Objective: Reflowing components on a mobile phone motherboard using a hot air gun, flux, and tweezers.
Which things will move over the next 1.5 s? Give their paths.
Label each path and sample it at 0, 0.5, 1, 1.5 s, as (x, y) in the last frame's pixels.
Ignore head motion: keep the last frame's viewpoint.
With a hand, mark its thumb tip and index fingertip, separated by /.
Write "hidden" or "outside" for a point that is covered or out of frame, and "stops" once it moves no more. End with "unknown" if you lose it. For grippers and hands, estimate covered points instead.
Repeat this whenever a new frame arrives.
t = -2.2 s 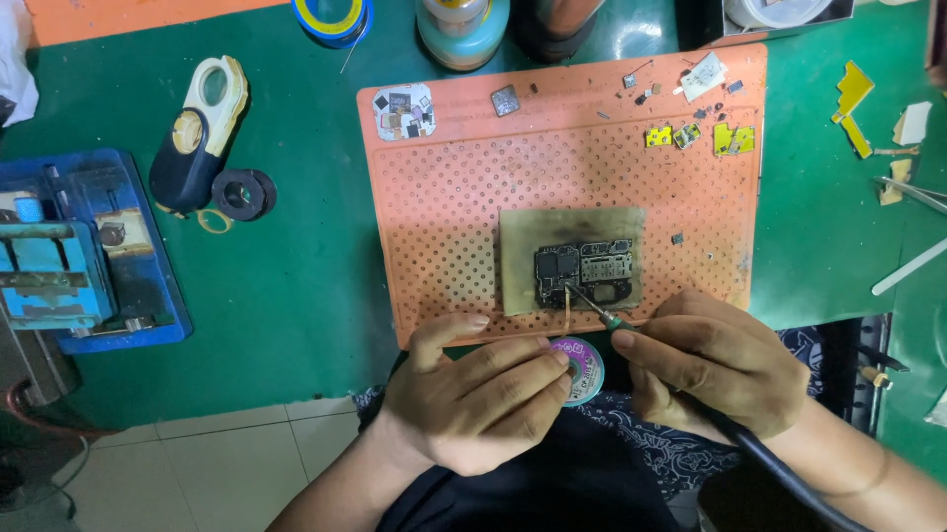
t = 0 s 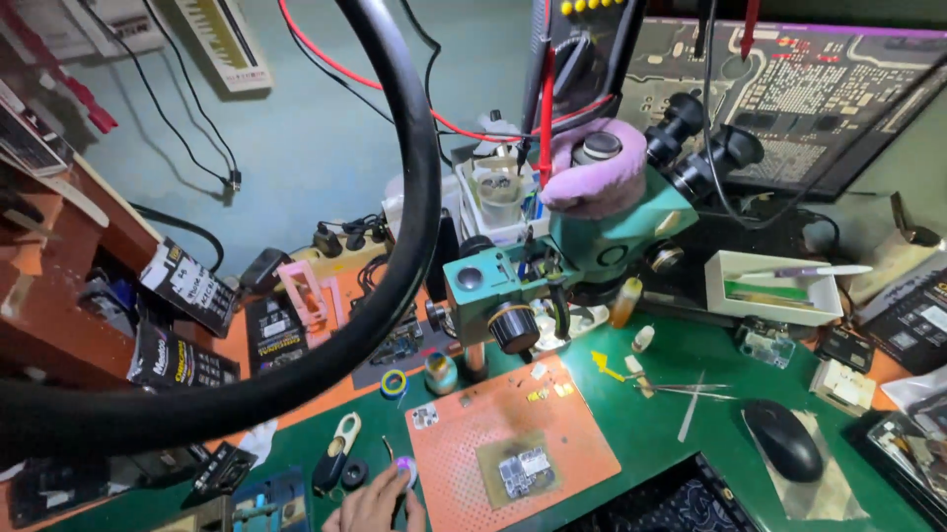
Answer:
left hand: (411, 496)/(410, 469) (403, 476)/(410, 467) (483, 492)/(480, 468) (520, 501)/(513, 440)

